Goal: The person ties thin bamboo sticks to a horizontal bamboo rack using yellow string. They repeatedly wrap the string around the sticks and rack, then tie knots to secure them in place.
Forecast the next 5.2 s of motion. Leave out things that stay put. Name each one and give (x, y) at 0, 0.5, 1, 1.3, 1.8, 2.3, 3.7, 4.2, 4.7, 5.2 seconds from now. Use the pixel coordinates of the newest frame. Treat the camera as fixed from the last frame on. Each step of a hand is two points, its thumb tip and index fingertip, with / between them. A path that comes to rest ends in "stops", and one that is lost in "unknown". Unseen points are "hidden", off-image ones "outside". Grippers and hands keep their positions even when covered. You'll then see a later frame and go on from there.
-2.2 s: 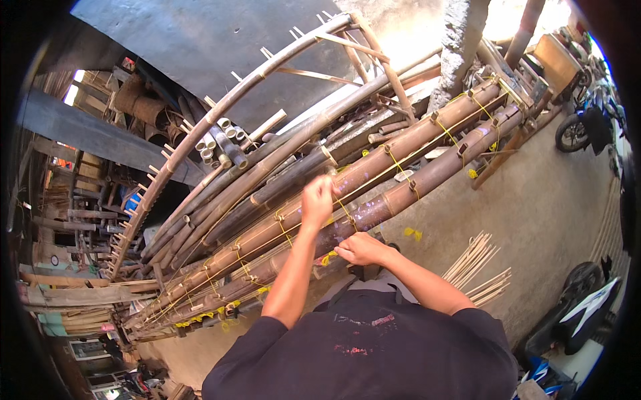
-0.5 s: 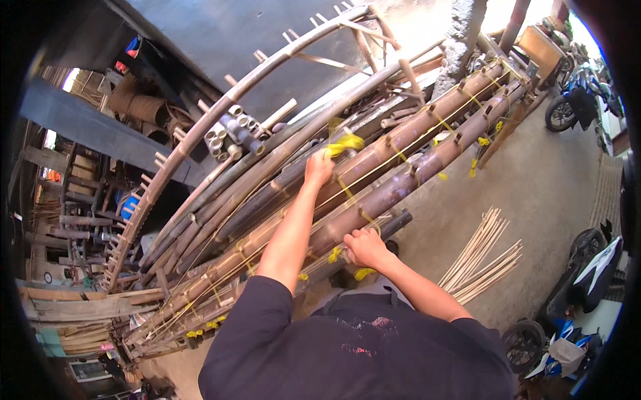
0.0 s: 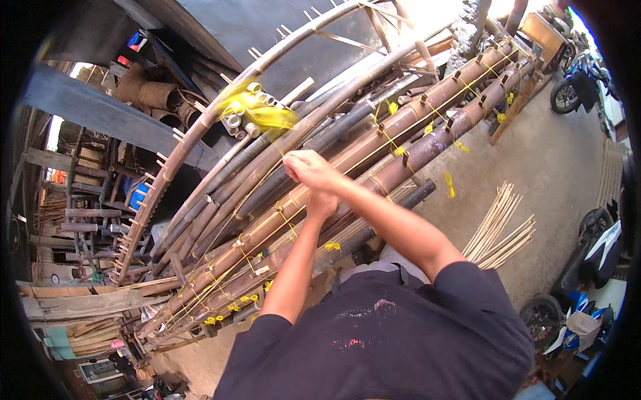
thin bamboo stick: (346, 188) (335, 185) (323, 197) (310, 204) (295, 196) (316, 196) (287, 224) (298, 211) (267, 246) (269, 235)
yellow string bundle: (258, 108) (348, 198) (325, 132) hidden hidden hidden hidden hidden hidden hidden
yellow string bundle: hidden (333, 242) (333, 242) (345, 243) (240, 200) (292, 154) hidden hidden hidden hidden
yellow string bundle: hidden hidden hidden hidden hidden hidden (199, 235) (234, 190) (253, 251) (253, 251)
yellow string bundle: hidden hidden hidden hidden hidden hidden (246, 297) (246, 297) (238, 298) (205, 305)
left hand: (342, 185)/(337, 181) (336, 176)/(338, 177) (306, 158)/(302, 155) (295, 222)/(291, 216) (291, 216)/(292, 216) (278, 181)/(280, 181) (254, 246)/(257, 245) (242, 209)/(245, 204) (231, 275)/(228, 267) (222, 269)/(226, 268)
right hand: (303, 156)/(305, 163) (347, 238)/(358, 239) (327, 262)/(326, 257) (295, 216)/(287, 219) (284, 252)/(301, 254) (299, 276)/(301, 270) (242, 278)/(254, 278) (262, 292)/(270, 290) (213, 276)/(213, 280) (212, 304)/(224, 304)

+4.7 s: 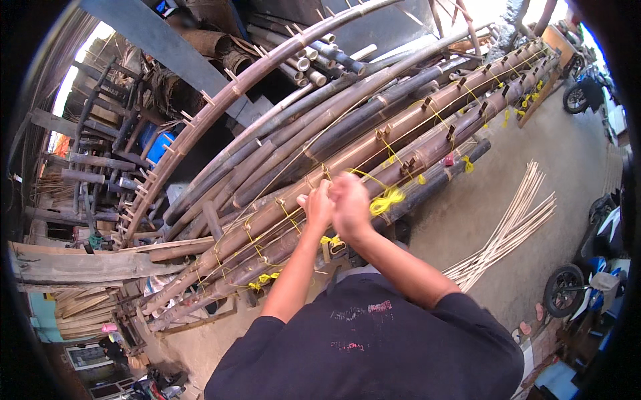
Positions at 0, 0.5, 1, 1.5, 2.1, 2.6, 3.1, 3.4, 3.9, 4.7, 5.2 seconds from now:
thin bamboo stick: (387, 160) (389, 148) (404, 135) (383, 161) (378, 156) (382, 150) (382, 150) (382, 150) (364, 166) (360, 166) (367, 160)
yellow string bundle: (386, 200) (316, 225) (340, 135) hidden hidden hidden hidden hidden hidden hidden hidden
yellow string bundle: hidden hidden (328, 242) (348, 182) (307, 284) (287, 212) (242, 173) (321, 243) (230, 197) (230, 197) hidden
yellow string bundle: hidden hidden hidden hidden hidden hidden hidden hidden (250, 285) (276, 318) (246, 200)
left hand: (338, 195)/(330, 187) (330, 184)/(329, 188) (313, 146)/(315, 149) (295, 224)/(290, 219) (289, 210)/(292, 210) (290, 172)/(296, 175) (289, 191)/(295, 190) (269, 179)/(276, 182) (262, 241)/(262, 235) (258, 236)/(261, 235) (249, 197)/(251, 191)
right hand: (344, 176)/(339, 184) (334, 220)/(346, 223) (343, 242)/(350, 241) (283, 210)/(280, 221) (302, 262)/(312, 261) (290, 213)/(290, 224) (246, 180)/(245, 188) (279, 228)/(275, 238) (275, 270)/(272, 268) (256, 277)/(270, 278) (272, 280)/(275, 276)

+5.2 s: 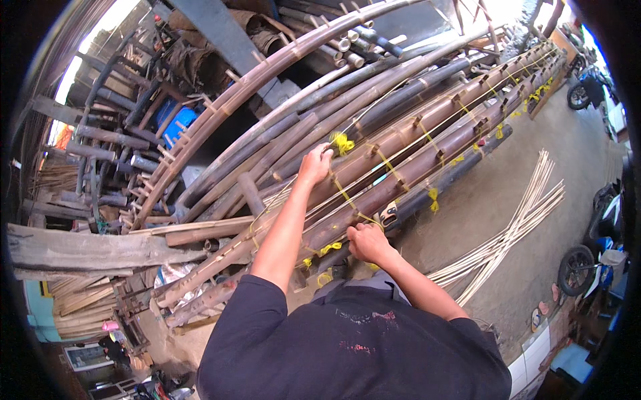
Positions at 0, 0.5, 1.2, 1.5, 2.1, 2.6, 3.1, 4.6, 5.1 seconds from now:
thin bamboo stick: (451, 118) (424, 136) (432, 133) (432, 133) (387, 156) (389, 167) (402, 156) hidden hidden
thin bamboo stick: hidden hidden hidden hidden hidden hidden hidden (503, 244) (522, 241)
yellow string bundle: (343, 144) (321, 148) hidden hidden hidden hidden hidden hidden hidden
yellow string bundle: (329, 248) (244, 158) (262, 175) (317, 144) hidden hidden hidden hidden hidden
yellow string bundle: hidden hidden hidden (295, 266) (186, 197) (172, 261) (260, 283) hidden hidden
left hand: (326, 152)/(324, 147) (299, 227)/(295, 220) (285, 179)/(292, 182) (288, 175)/(286, 172) (272, 249)/(273, 242) (267, 247)/(269, 245) (250, 221)/(257, 223) (458, 290)/(461, 284) (456, 291)/(454, 286)
right hand: (351, 245)/(353, 240) (262, 207)/(262, 216) (302, 270)/(315, 272) (309, 265)/(315, 261) (231, 244)/(234, 253) (227, 213)/(248, 205) (270, 291)/(279, 291) (481, 271)/(479, 272) (501, 269)/(500, 274)

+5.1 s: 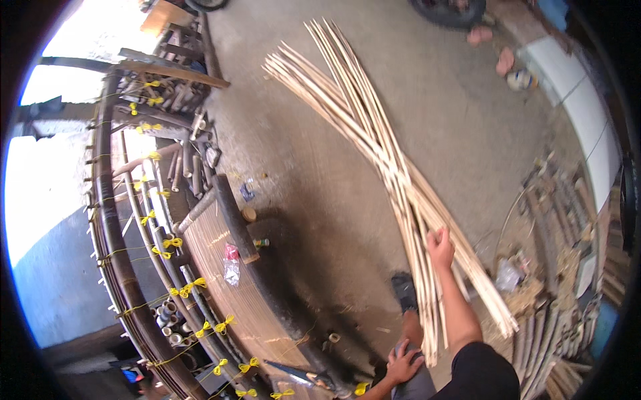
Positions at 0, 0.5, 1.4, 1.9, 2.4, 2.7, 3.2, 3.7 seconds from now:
thin bamboo stick: (393, 165) hidden (179, 320) (95, 280) (61, 183) (72, 173) (74, 163) (73, 162)
yellow string bundle: hidden hidden hidden hidden hidden (154, 83) (154, 83) (105, 182)
left hand: (422, 360)/(418, 349) (314, 354)/(304, 340) outside (104, 278)/(108, 280) (93, 136)/(95, 138) (106, 126)/(108, 127) (110, 118)/(111, 120) (106, 117)/(109, 119)
right hand: (433, 234)/(441, 233) (186, 243)/(197, 239) (184, 368)/(194, 367) (164, 179)/(169, 185) (142, 98)/(144, 102) (141, 93)/(144, 96) (111, 92)/(111, 96) (90, 133)/(100, 129)

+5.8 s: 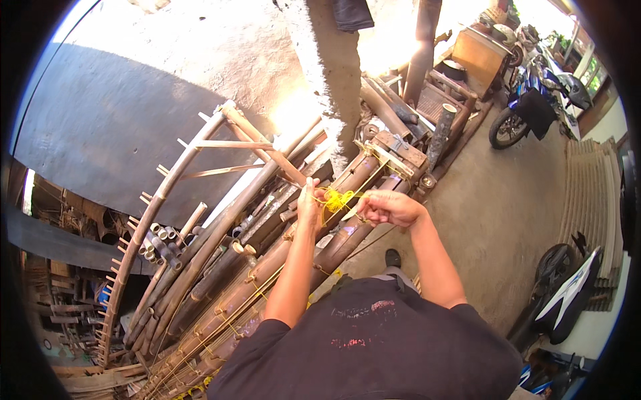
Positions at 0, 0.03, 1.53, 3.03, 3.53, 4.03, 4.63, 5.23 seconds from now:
thin bamboo stick: (250, 298) (250, 298) (273, 276) (259, 286) (248, 297) (248, 297) (233, 315) (229, 320)
yellow string bundle: (337, 200) (339, 197) hidden (326, 208) stops
yellow string bundle: (373, 155) (373, 155) (376, 161) (353, 146) (382, 159) (380, 152) (380, 152) hidden
yellow string bundle: hidden hidden hidden hidden hidden (324, 286) (167, 229) (253, 197)
left hand: (310, 181)/(319, 182) (312, 182)/(321, 181) (374, 172)/(369, 172) (375, 170)/(375, 171) (360, 136)/(363, 138) (297, 164)/(291, 162) (301, 244)/(302, 247) (273, 205)/(277, 206)
right hand: (364, 202)/(358, 212) (363, 199)/(356, 211) (358, 174)/(353, 184) (327, 114)/(331, 121) (402, 216)/(407, 219) (373, 245)/(374, 241) (261, 222)/(274, 220) (328, 291)/(335, 290)

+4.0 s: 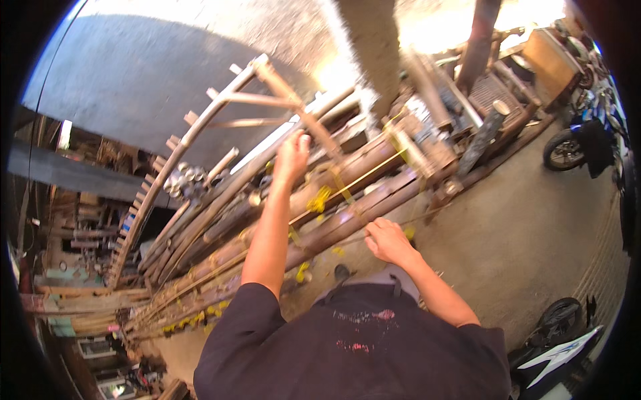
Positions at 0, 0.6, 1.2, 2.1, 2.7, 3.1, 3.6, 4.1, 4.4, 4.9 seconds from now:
thin bamboo stick: (230, 266) (221, 274) (216, 279) (202, 287) (202, 289) (197, 290) (200, 286) (210, 281) (195, 290) (199, 284)
yellow string bundle: hidden hidden hidden (215, 281) (226, 287) (235, 292) (224, 338) (179, 247) (212, 282) (212, 282)
yellow string bundle: hidden hidden hidden hidden hidden (195, 295) (195, 295) (208, 308) (216, 315) (173, 285)
yellow string bundle: (303, 272) (167, 192) (251, 170) (283, 229) (283, 229) (283, 229) (283, 229) hidden hidden hidden
yellow string bundle: hidden (283, 283) (283, 283) (231, 260) (216, 219) (246, 256) (246, 256) (246, 256) hidden hidden
left hand: (302, 140)/(299, 137) (295, 223)/(297, 225) (275, 178)/(281, 179) (254, 249)/(259, 246) (247, 214)/(250, 212) (230, 272)/(227, 261) (227, 268)/(230, 266) (215, 240)/(219, 236) (205, 282)/(207, 279) (203, 282)/(206, 281)
right hand: (366, 244)/(369, 239) (253, 196)/(268, 195) (311, 275)/(319, 276) (220, 237)/(230, 241) (264, 298)/(270, 294) (208, 277)/(208, 281) (220, 302)/(231, 303) (225, 315)/(225, 309) (198, 294)/(195, 295) (183, 306)/(195, 310)

